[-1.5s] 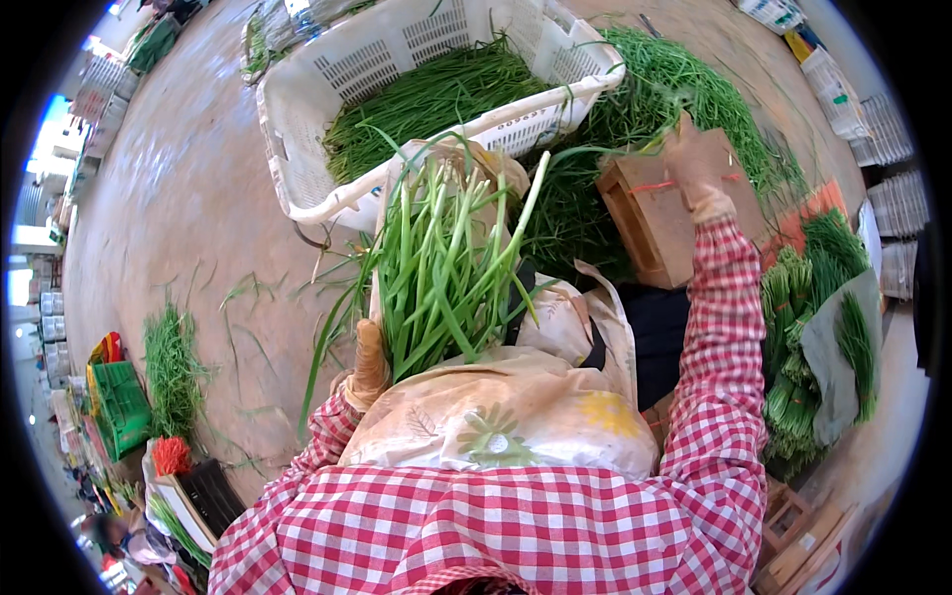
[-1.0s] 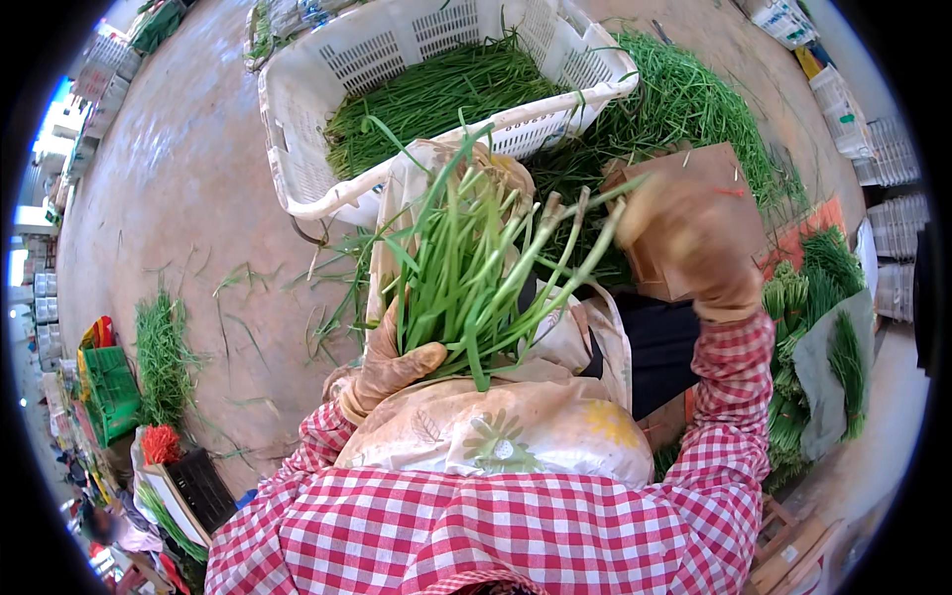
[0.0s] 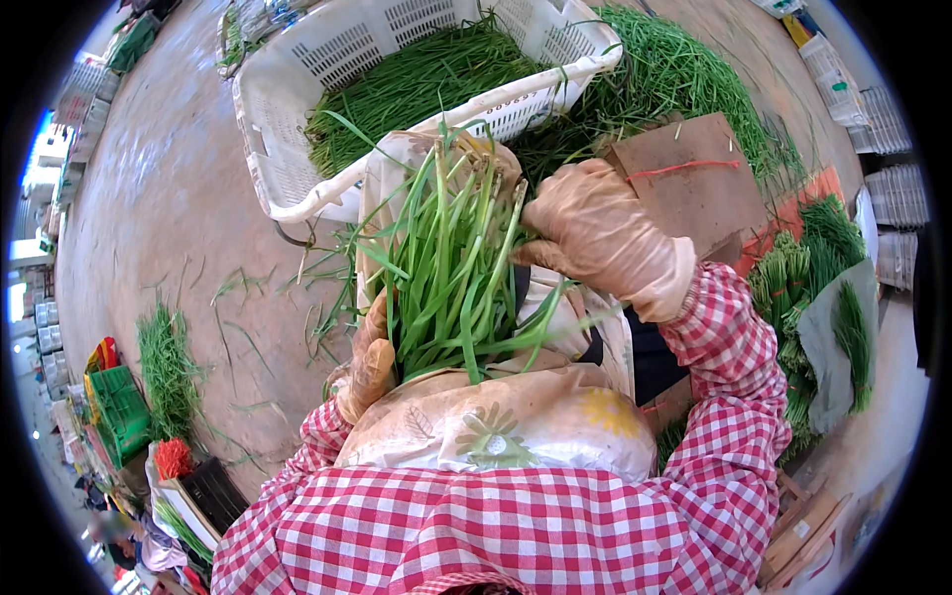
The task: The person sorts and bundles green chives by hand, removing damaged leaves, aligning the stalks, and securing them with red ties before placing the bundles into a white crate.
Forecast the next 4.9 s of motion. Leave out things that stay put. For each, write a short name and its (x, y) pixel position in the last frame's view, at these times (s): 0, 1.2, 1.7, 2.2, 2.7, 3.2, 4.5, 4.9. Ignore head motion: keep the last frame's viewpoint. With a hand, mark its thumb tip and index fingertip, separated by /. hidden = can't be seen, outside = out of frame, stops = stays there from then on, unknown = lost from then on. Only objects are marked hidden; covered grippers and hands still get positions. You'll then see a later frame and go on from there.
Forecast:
small bunch of green chives: (451, 275) (431, 258) (516, 230) (454, 238) (462, 259) (438, 246) (438, 259) (459, 264)
left hand: (373, 346)/(406, 272) (365, 315)/(390, 268) (441, 304)/(436, 224) (440, 319)/(446, 261) (408, 324)/(414, 287) (427, 320)/(403, 271) (355, 320)/(396, 278) (393, 322)/(403, 284)
right hand: (523, 248)/(551, 220) (661, 166)/(630, 154) (551, 200)/(494, 185) (615, 151)/(587, 160) (539, 211)/(529, 197) (501, 175)/(516, 140) (579, 143)/(594, 105) (539, 277)/(523, 243)

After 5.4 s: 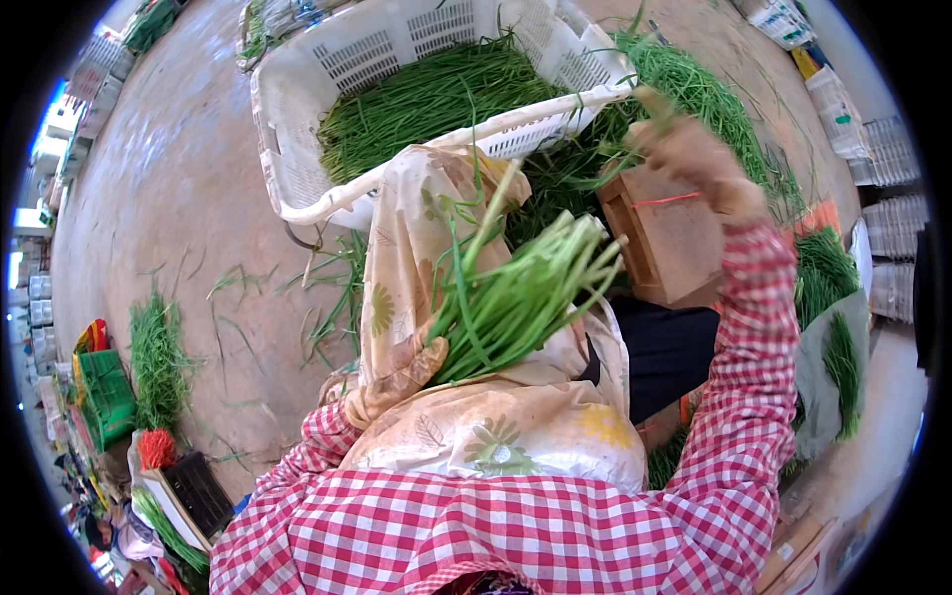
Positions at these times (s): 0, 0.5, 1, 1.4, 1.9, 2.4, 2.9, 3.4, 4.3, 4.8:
small bunch of green chives: (509, 300) (507, 302) (478, 303) (488, 295) (461, 281) (452, 268) (606, 171) (642, 246) (608, 253) (581, 279)
left hand: (441, 349)/(451, 309) (425, 346)/(463, 303) (462, 350)/(453, 285) (428, 336)/(428, 284) (429, 337)/(410, 275) (416, 308)/(411, 260) (571, 371)/(613, 282) (542, 181)/(538, 236) (397, 202)/(395, 181) (508, 211)/(515, 155)
right hand: (639, 130)/(626, 108) (571, 144)/(570, 182) (510, 264)/(521, 231) (626, 125)/(623, 115) (520, 236)/(521, 219) (532, 315)/(526, 289) (589, 173)/(571, 163) (629, 297)/(619, 279) (606, 317)/(590, 297) (580, 353)/(561, 313)

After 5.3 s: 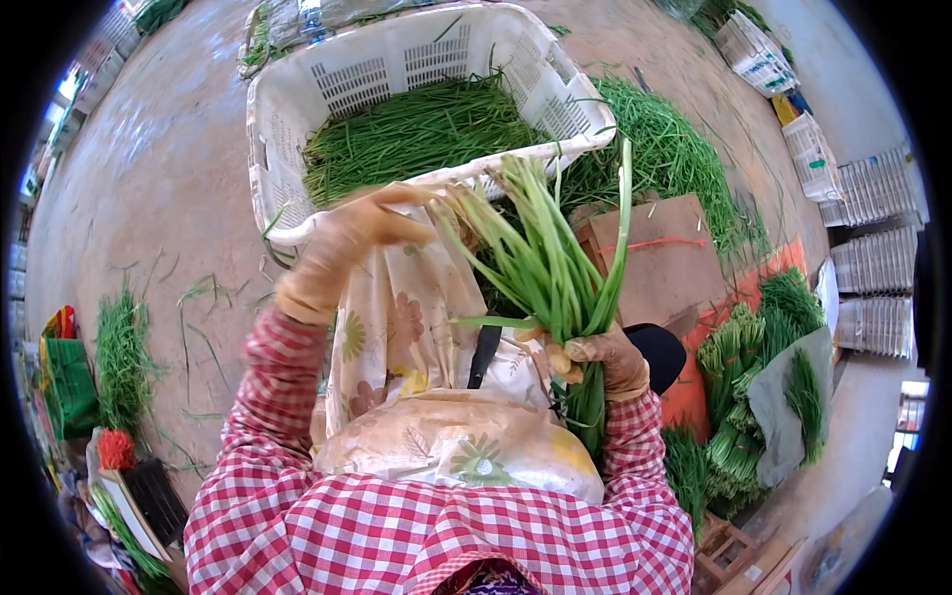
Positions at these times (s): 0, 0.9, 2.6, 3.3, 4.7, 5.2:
small bunch of green chives: (565, 290) (474, 258) (615, 123) (742, 314) (678, 265) (678, 265)
left hand: (361, 216)/(416, 200) (396, 89)/(453, 55) outside (328, 64)/(345, 60) (432, 153)/(429, 153) (468, 144)/(454, 105)
right hand: (581, 351)/(534, 317) (511, 286)/(505, 252) (639, 180)/(649, 149) (797, 282)/(791, 261) (621, 246)/(635, 225) (625, 248)/(635, 233)

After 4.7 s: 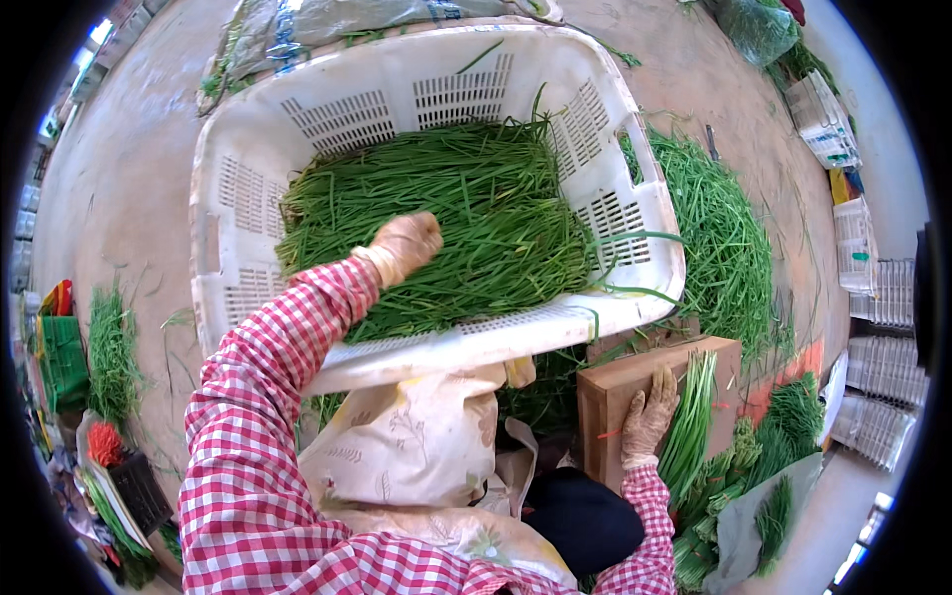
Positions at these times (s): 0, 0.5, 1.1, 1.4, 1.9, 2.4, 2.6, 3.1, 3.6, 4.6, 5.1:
large bunch of green chives: hidden (419, 206) (432, 229) (438, 207) (407, 147) (310, 104) (286, 51) (482, 360) (488, 419) (434, 525) (358, 474)
left hand: (434, 236)/(431, 232) (488, 206)/(479, 148) (508, 201)/(504, 201) (491, 197)/(485, 203) (386, 150)/(395, 144) (253, 132)/(275, 111) (203, 87)/(228, 51) (390, 351)/(480, 284) (481, 481)/(499, 447) outside/(402, 572) (340, 547)/(343, 512)
right hand: (637, 392)/(660, 368) (640, 399)/(657, 378) (653, 399)/(670, 379) (641, 399)/(658, 378) (640, 398)/(657, 376) (645, 396)/(662, 370) (671, 399)/(695, 380) (479, 544)/(668, 534) (534, 478)/(607, 440) outside/(603, 577) (435, 559)/(470, 521)

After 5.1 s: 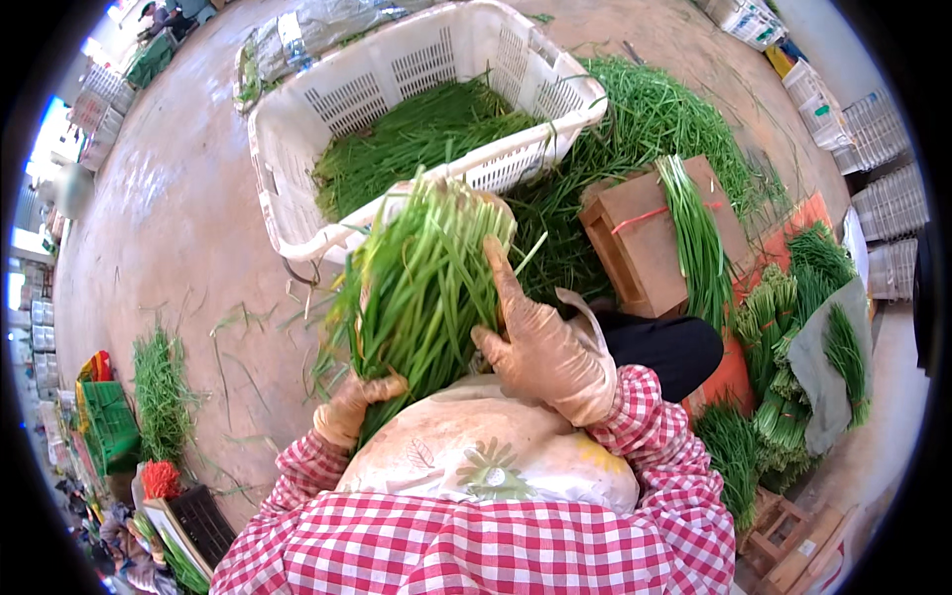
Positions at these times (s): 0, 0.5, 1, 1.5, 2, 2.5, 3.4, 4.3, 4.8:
large bunch of green chives: (421, 297) (439, 297) (461, 307) (447, 300) (432, 295) (418, 294) (473, 302) (472, 294) (484, 301)
left hand: (409, 383)/(410, 338) (389, 360)/(411, 351) (393, 368)/(418, 355) (385, 376)/(402, 368) (364, 405)/(400, 347) (369, 406)/(394, 355) (402, 400)/(415, 334) (452, 407)/(451, 336) (450, 402)/(458, 353)
right hand: (505, 335)/(517, 241) (657, 206)/(647, 190) (616, 262)/(599, 256) (641, 188)/(628, 172) (494, 252)/(484, 217) (609, 198)/(620, 179) (674, 245)/(651, 226) (561, 228)/(560, 208) (557, 299)/(568, 161)

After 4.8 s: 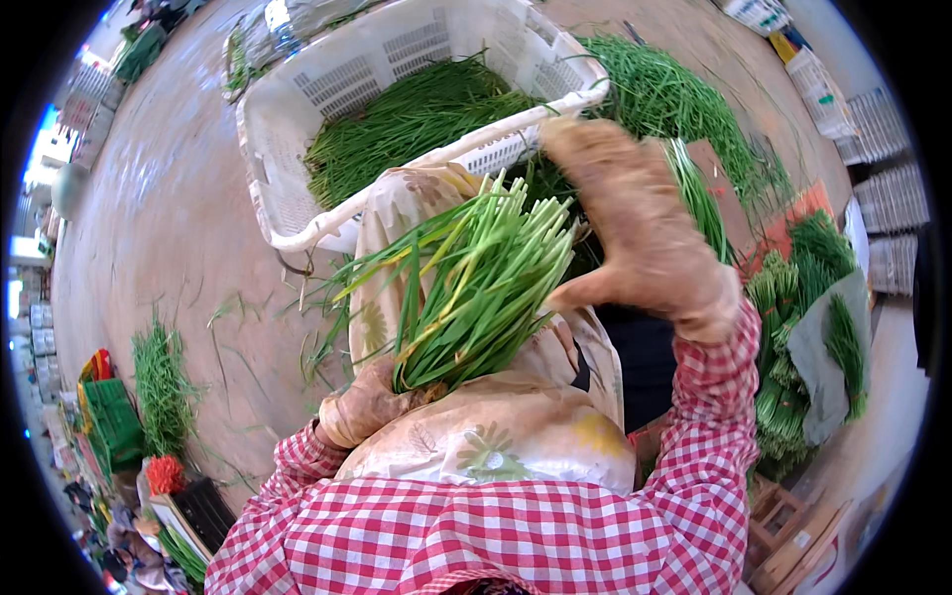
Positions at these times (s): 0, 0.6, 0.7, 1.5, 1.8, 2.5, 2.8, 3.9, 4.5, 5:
large bunch of green chives: (473, 290) (474, 299) (475, 300) (447, 298) (460, 278) (502, 268) (469, 275) (442, 288) (438, 282) (420, 298)
left hand: (441, 398)/(448, 345) (401, 405)/(409, 321) (396, 409)/(405, 324) (367, 404)/(379, 345) (429, 408)/(418, 322) (410, 333)/(447, 313) (411, 364)/(424, 318) (371, 358)/(398, 331) (363, 357)/(389, 327) (302, 364)/(367, 330)
right hand: (551, 289)/(559, 139) (558, 139)/(531, 162) (568, 135)/(542, 156) (649, 148)/(578, 140) (599, 258)/(539, 258) (551, 233)/(503, 217) (642, 235)/(613, 209) (708, 171)/(696, 155) (524, 229)/(522, 178) (473, 224)/(487, 188)

